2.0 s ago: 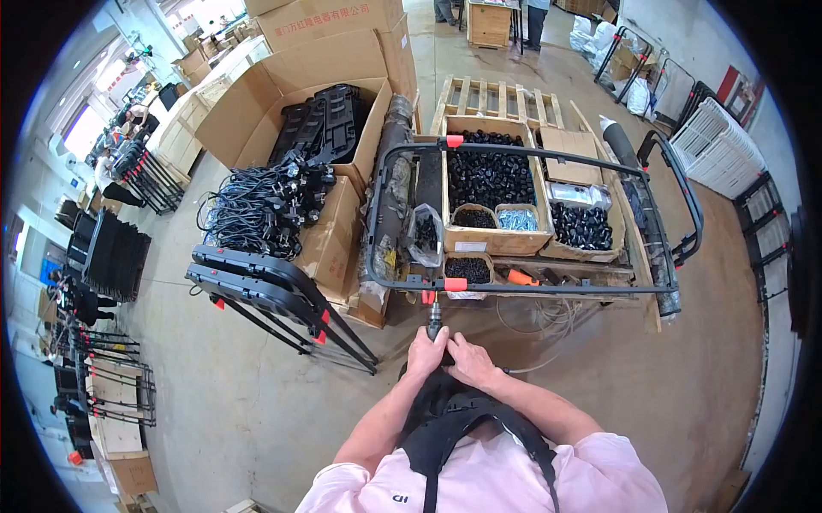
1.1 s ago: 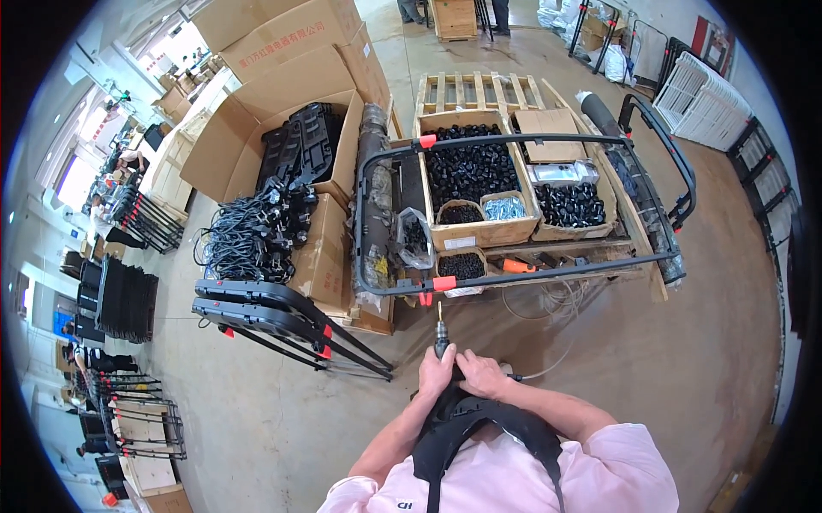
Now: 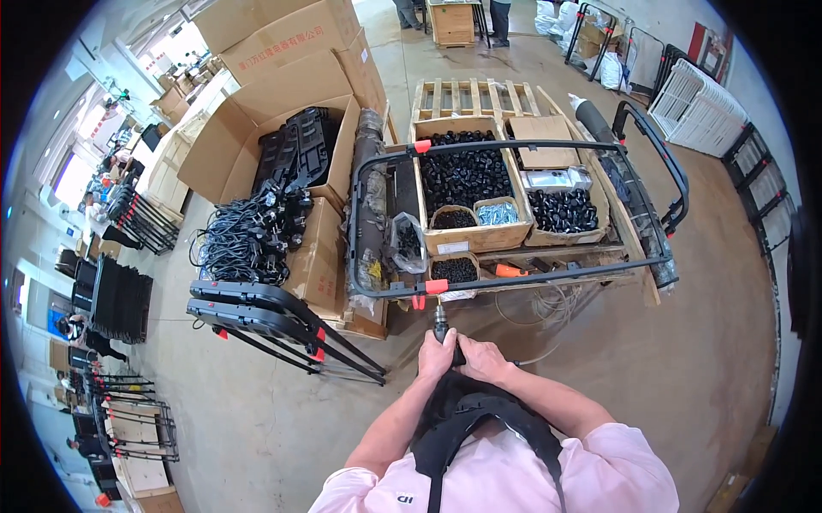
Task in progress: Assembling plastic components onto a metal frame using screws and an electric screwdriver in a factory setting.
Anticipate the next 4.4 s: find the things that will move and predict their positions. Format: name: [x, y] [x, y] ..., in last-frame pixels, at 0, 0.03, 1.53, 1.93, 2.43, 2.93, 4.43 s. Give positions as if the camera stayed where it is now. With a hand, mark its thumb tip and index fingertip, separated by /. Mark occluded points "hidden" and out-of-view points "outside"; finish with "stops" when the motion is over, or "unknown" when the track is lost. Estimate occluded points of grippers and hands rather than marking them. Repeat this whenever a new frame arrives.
pneumatic drill with metal chuck: [441, 328] [440, 328] [441, 324] [443, 328] [444, 345] [555, 321] hidden
left hand: [453, 330]/[438, 338] [453, 330]/[439, 337] [454, 325]/[439, 333] [455, 330]/[442, 338] [456, 349]/[446, 355] [501, 335]/[499, 334] [552, 198]/[549, 194]
right hand: [457, 368]/[460, 339] [457, 368]/[460, 339] [460, 364]/[458, 339] [464, 366]/[459, 344] [467, 383]/[462, 359] [549, 342]/[557, 332] [553, 247]/[552, 251]

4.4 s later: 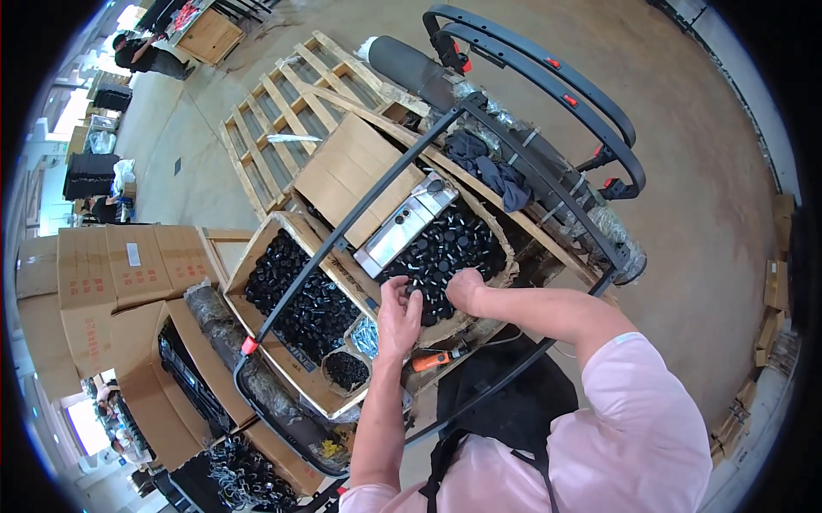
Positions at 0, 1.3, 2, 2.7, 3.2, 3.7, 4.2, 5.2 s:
black round threaded foot: [402, 291] [445, 111] [446, 109] [448, 107] [456, 109] [455, 107] [452, 110] [462, 106]
black round threaded foot: [457, 285] [575, 306] [627, 289] [618, 279] [616, 281] [618, 272] [613, 279] [625, 274]
left hand: [413, 293]/[407, 279] [441, 117]/[451, 102] [439, 112]/[447, 100] [450, 109]/[453, 97] [455, 109]/[459, 100] [448, 106]/[453, 97] [458, 112]/[451, 101] [465, 111]/[455, 95]
right hand: [458, 297]/[460, 297] [573, 317]/[574, 301] [623, 300]/[628, 284] [612, 287]/[622, 276] [611, 284]/[621, 279] [612, 270]/[627, 265] [609, 287]/[630, 281] [619, 281]/[633, 281]

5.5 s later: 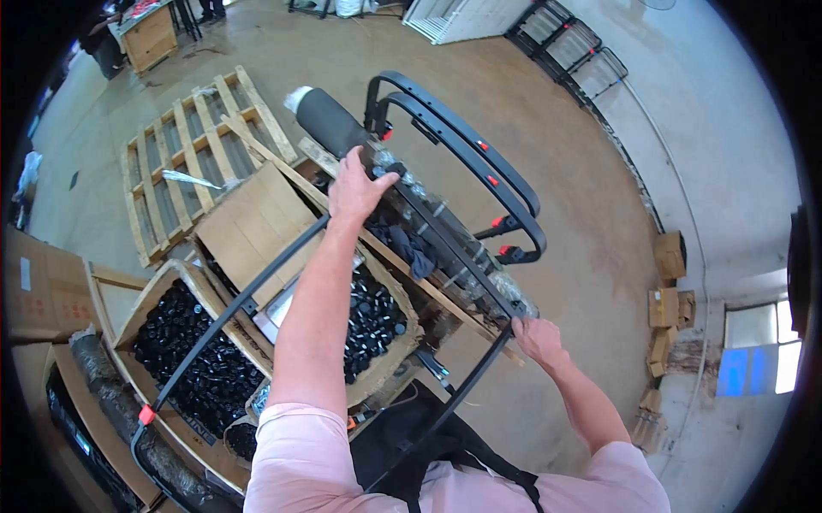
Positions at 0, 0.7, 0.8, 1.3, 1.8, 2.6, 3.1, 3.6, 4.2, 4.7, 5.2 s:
left hand: [395, 177]/[360, 148] [311, 161]/[284, 149] [305, 157]/[278, 151] [382, 180]/[374, 166] [386, 180]/[368, 173] [324, 354]/[321, 349] outside outside outside unknown
right hand: [515, 323]/[526, 334] [513, 321]/[524, 337] [512, 321]/[523, 337] [506, 335]/[524, 331] [510, 340]/[525, 329] [512, 323]/[527, 323] [515, 305]/[523, 301] [516, 303]/[531, 305] [521, 300]/[525, 303] [511, 287]/[523, 285] [510, 282]/[521, 282]

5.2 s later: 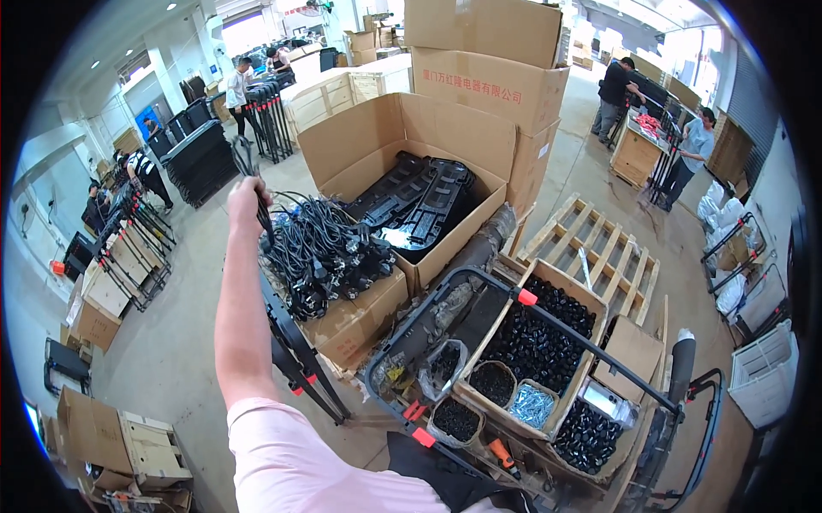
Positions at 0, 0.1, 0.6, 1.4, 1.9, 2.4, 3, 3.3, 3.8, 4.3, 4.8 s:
black power cord with colored wire ends: [254, 190] [250, 177] [236, 142] [550, 368] [559, 424] [558, 464] outside outside outside [441, 503] [439, 501]
left hand: [258, 177]/[261, 178] [252, 161]/[258, 165] [236, 128]/[251, 127] [555, 356]/[552, 378] [568, 413]/[559, 433] [557, 474]/[543, 490] [501, 481]/[516, 460] [538, 471]/[551, 453] [488, 446]/[500, 444] [457, 441]/[473, 457] [438, 454]/[455, 461]
right hand: outside outside outside [610, 358]/[592, 355] [628, 380]/[618, 381] [667, 409]/[663, 409] outside outside outside [440, 512]/[445, 511] [440, 506]/[440, 508]

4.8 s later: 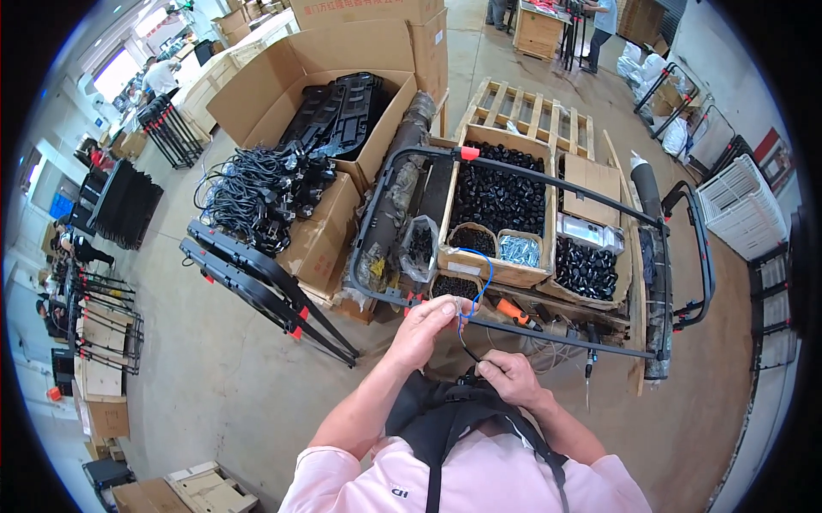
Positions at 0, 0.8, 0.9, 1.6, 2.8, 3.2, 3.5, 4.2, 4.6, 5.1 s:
black power cord with colored wire ends: [477, 360] [470, 374] [471, 374] [465, 370] [422, 347] [402, 338] [394, 333] [390, 329] stops
left hand: [450, 305]/[470, 309] [452, 348]/[470, 343] [453, 350]/[473, 345] [464, 362]/[471, 351] [417, 342]/[420, 337] [394, 325]/[402, 326] [385, 318]/[395, 320] [385, 316]/[391, 323] stops
right hand: [480, 368]/[482, 372] [479, 380]/[480, 378] [478, 380]/[479, 378] [469, 378]/[468, 383] [424, 345]/[418, 353] [409, 336]/[406, 348] [400, 329]/[396, 340] [392, 328]/[387, 337] stops

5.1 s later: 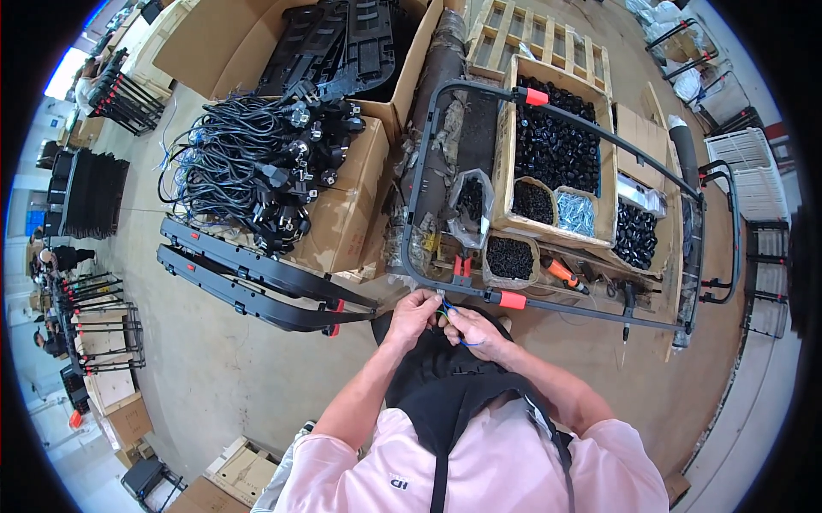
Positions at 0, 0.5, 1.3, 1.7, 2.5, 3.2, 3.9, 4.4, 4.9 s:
black power cord with colored wire ends: [444, 310] [443, 315] [437, 313] [437, 312] [445, 331] [435, 314] [439, 268] [437, 251] [432, 253]
left hand: [439, 296]/[441, 302] [438, 297]/[441, 305] [437, 298]/[442, 303] [436, 296]/[443, 303] [434, 350]/[439, 344] [425, 343]/[430, 342] [428, 316]/[433, 313] [436, 293]/[441, 298] [437, 291]/[442, 298]
right hand: [449, 312]/[443, 325] [447, 312]/[441, 325] [437, 309]/[431, 321] [441, 312]/[434, 326] [443, 310]/[433, 321] [433, 266]/[435, 272] [480, 187]/[469, 192] [436, 218]/[438, 233] [423, 218]/[425, 235]

